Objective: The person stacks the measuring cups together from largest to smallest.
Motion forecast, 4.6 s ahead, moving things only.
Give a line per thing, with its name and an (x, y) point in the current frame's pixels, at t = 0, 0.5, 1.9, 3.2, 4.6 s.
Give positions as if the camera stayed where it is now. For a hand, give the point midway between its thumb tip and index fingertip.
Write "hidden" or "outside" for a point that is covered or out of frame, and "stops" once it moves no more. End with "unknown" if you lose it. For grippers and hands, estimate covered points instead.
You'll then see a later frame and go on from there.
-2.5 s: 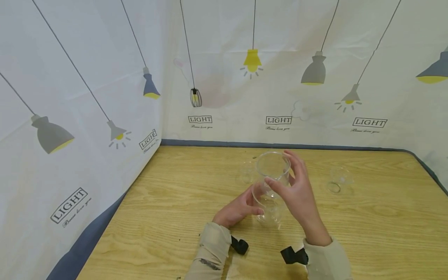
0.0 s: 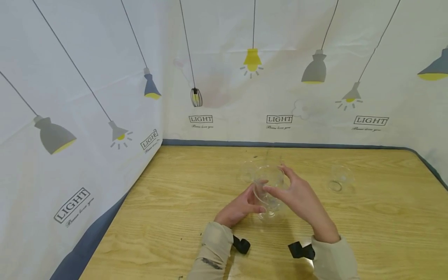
right hand: (271, 173) (272, 175) (272, 182) stops

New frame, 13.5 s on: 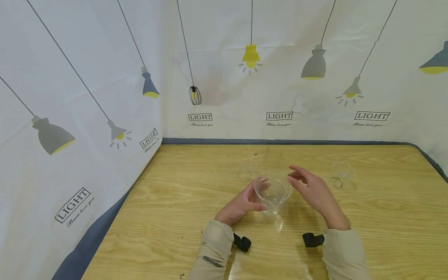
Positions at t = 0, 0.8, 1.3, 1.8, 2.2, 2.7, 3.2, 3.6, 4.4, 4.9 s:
right hand: (286, 170) (301, 168) (312, 163) (329, 160) (339, 161) (348, 164) (347, 167) (346, 168) stops

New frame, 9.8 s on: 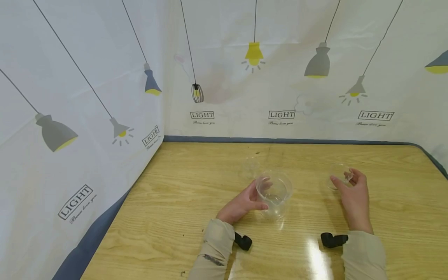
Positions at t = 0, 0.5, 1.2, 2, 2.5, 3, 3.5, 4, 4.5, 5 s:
small clear plastic measuring cup: (339, 176) (339, 176) (338, 176) (338, 176) (337, 176) (336, 173) (336, 170) (335, 168) (334, 165) (334, 163)
right hand: (339, 169) (338, 169) (337, 169) (337, 170) (336, 169) (335, 167) (335, 165) (334, 162) (334, 160) (333, 157)

